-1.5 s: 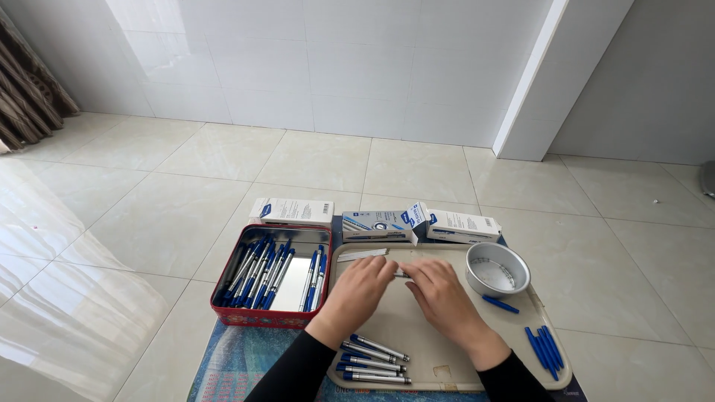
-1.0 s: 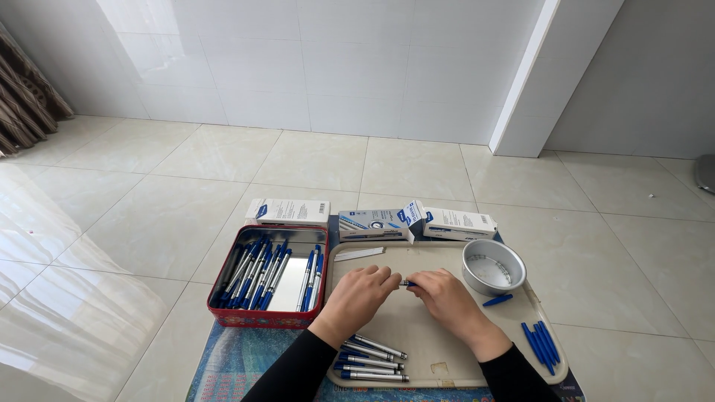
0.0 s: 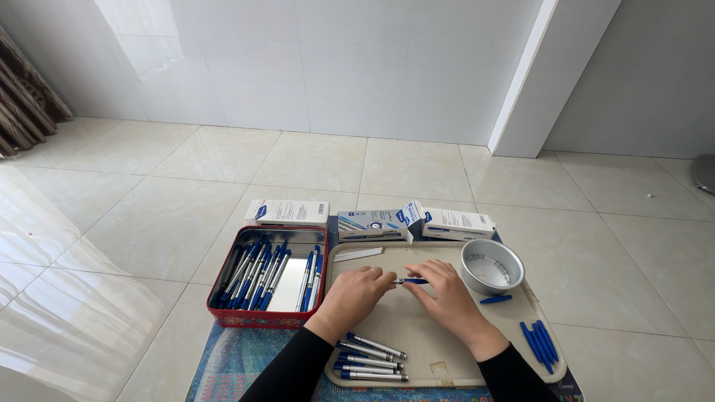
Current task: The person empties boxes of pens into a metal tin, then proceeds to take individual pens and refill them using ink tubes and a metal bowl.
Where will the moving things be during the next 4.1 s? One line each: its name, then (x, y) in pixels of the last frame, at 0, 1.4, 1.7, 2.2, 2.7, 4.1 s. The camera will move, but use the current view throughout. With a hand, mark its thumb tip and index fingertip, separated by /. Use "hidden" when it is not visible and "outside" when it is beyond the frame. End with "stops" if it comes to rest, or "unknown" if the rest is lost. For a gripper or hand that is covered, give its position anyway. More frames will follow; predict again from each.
blue pen grip section: (416, 280) (416, 283) (417, 284) (416, 284) (416, 284) (436, 275)
left hand: (391, 288)/(388, 280) (390, 289)/(389, 281) (391, 290)/(388, 283) (391, 289)/(387, 283) (391, 290)/(388, 284) (380, 276)/(377, 272)
right hand: (403, 289)/(403, 272) (403, 290)/(403, 279) (402, 292)/(403, 283) (402, 292)/(401, 279) (404, 290)/(403, 286) (424, 273)/(421, 272)

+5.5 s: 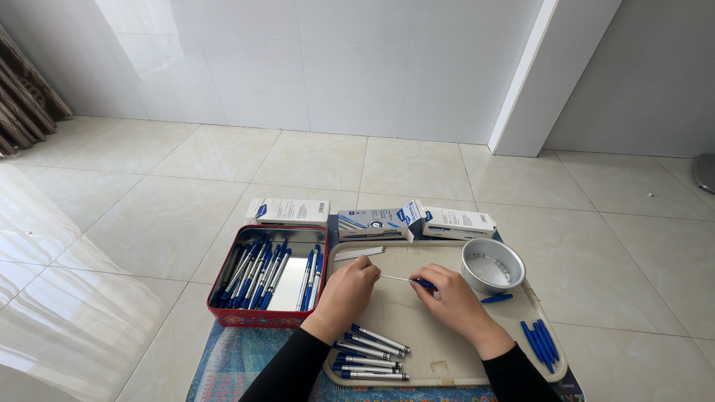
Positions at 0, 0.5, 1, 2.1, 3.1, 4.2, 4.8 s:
blue pen grip section: (427, 285) (435, 283) (475, 273) (524, 320) (515, 336) stops
thin white ink tube: (397, 278) (378, 259) (359, 261) stops
silver pen barrel with blue clicker: (308, 271) (308, 271) (308, 271) (308, 271) (305, 265) (385, 280) (381, 280)
blue pen grip section: (301, 301) (301, 301) (301, 301) (301, 301) hidden (406, 283) (407, 279)
left hand: (374, 275)/(378, 275) (357, 282)/(364, 261) (353, 279)/(357, 267) (359, 274)/(361, 264) (310, 287)/(299, 292) (378, 288)/(386, 283) (378, 284)/(380, 279)
right hand: (413, 286)/(408, 284) (424, 282)/(421, 283) (461, 272)/(458, 271) (508, 316)/(509, 321) (411, 283)/(418, 287) (403, 287)/(399, 281) (400, 285)/(395, 277)

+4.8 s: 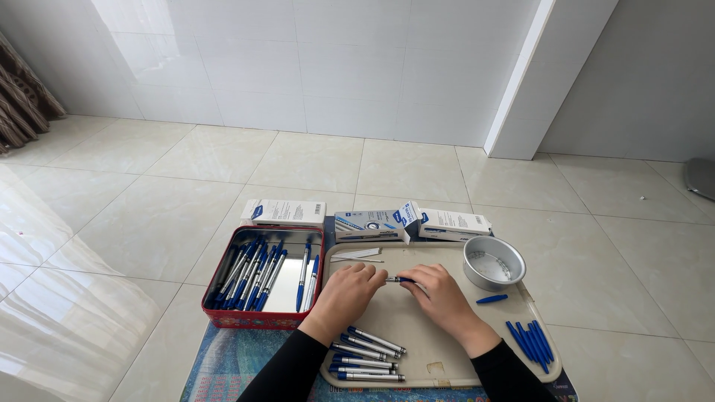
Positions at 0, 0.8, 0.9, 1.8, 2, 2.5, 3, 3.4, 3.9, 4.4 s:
silver pen barrel with blue clicker: (382, 280) (383, 280) (383, 280) (383, 281) (383, 282) (383, 282) (379, 278) (379, 277) (385, 306) (379, 330)
blue pen grip section: (408, 279) (413, 279) (413, 279) (411, 280) (411, 281) (413, 283) (411, 280) (419, 283) (436, 273) (418, 290)
thin white ink tube: hidden hidden hidden hidden hidden hidden hidden (399, 278) (413, 257) (399, 285)
left hand: (379, 284)/(380, 279) (380, 286)/(382, 279) (380, 286)/(382, 280) (378, 288)/(382, 281) (377, 289)/(383, 282) (386, 286)/(381, 283) (382, 282)/(378, 277) (382, 281)/(378, 276) (391, 306)/(391, 306) (398, 299)/(395, 291)
right hand: (401, 285)/(395, 277) (401, 285)/(402, 282) (400, 285)/(403, 279) (398, 287)/(396, 278) (400, 286)/(398, 284) (400, 288)/(402, 285) (402, 283)/(392, 276) (404, 284)/(403, 286) (423, 268)/(424, 273) (404, 289)/(404, 292)

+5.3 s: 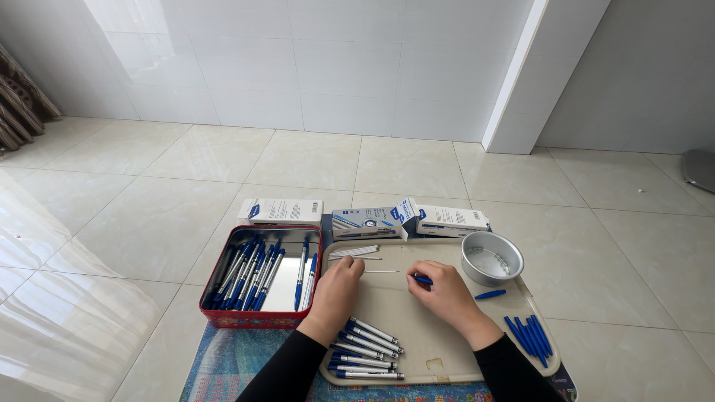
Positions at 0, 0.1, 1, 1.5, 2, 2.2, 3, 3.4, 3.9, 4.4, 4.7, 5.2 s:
blue pen grip section: (422, 279) (423, 280) (423, 281) (468, 260) (507, 252) (520, 257) hidden hidden (512, 302) stops
thin white ink tube: (380, 271) (376, 277) (371, 258) (356, 253) stops
silver pen barrel with blue clicker: (304, 264) (304, 264) (304, 264) (304, 264) (304, 264) (304, 264) (304, 264) (301, 259) (280, 244) (359, 268) (364, 276) (379, 283)
blue pen grip section: (298, 297) (298, 297) (298, 297) (298, 297) (298, 297) (298, 297) (298, 297) (295, 300) (341, 289) (394, 277) (400, 280) (403, 281)
left hand: (356, 278)/(361, 272) (352, 281)/(358, 272) (375, 273)/(362, 268) (381, 268)/(369, 264) (384, 270)/(375, 274) (383, 270)/(374, 273) (380, 269)/(373, 272) (296, 271)/(289, 267) (286, 263)/(279, 262) (385, 278)/(383, 271) (389, 282)/(392, 272) (386, 288)/(387, 279)
right hand: (408, 278)/(406, 279) (408, 277)/(406, 278) (409, 279)/(407, 279) (456, 257)/(452, 254) (504, 259)/(498, 256) (509, 260)/(508, 256) (505, 286)/(512, 293) (468, 267)/(470, 271) (416, 266)/(415, 271) (396, 272)/(391, 276) (395, 274)/(386, 282) (399, 285)/(391, 279)

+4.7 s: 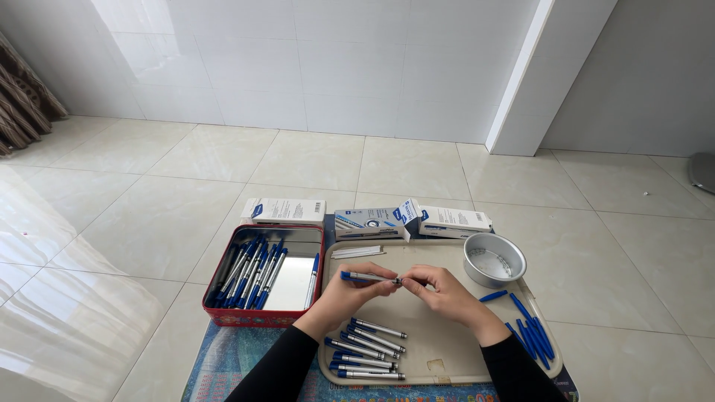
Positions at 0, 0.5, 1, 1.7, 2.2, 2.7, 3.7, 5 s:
silver pen barrel with blue clicker: (369, 278) (384, 285) stops
left hand: (395, 284)/(397, 274) (391, 290)/(391, 281) (387, 291)/(386, 286) (387, 288)/(385, 282) (388, 288)/(384, 283) (387, 287)/(385, 283) (387, 288)/(386, 284) (385, 283)/(378, 285)

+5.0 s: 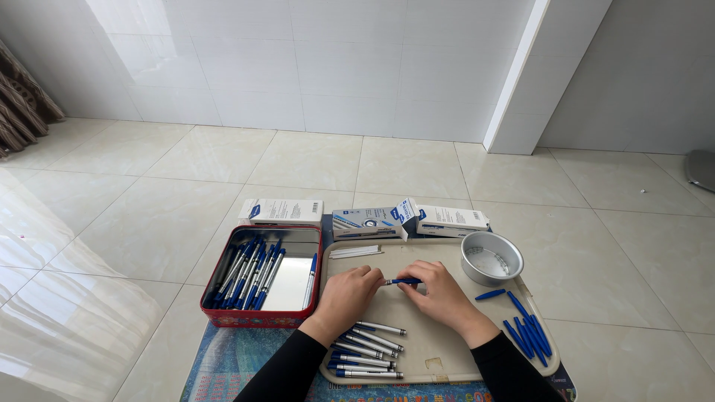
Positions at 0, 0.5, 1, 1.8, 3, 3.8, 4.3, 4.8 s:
silver pen barrel with blue clicker: (380, 283) (377, 275) (371, 271) (372, 312) (374, 325) stops
blue pen grip section: (409, 280) (415, 276) (433, 269) (424, 275) (420, 281) stops
thin white ink tube: hidden (396, 275) (408, 259) (398, 268) (382, 275) (381, 273) (364, 254) (362, 255)
left hand: (384, 282)/(377, 283) (382, 278)/(377, 274) (369, 272)/(373, 270) (394, 312)/(385, 317) (368, 279)/(369, 280) (374, 280)/(375, 279) (362, 274)/(356, 259) (372, 272)/(360, 260)
right hand: (398, 286)/(395, 282) (404, 281)/(402, 280) (419, 266)/(415, 264) (410, 276)/(406, 276) stops

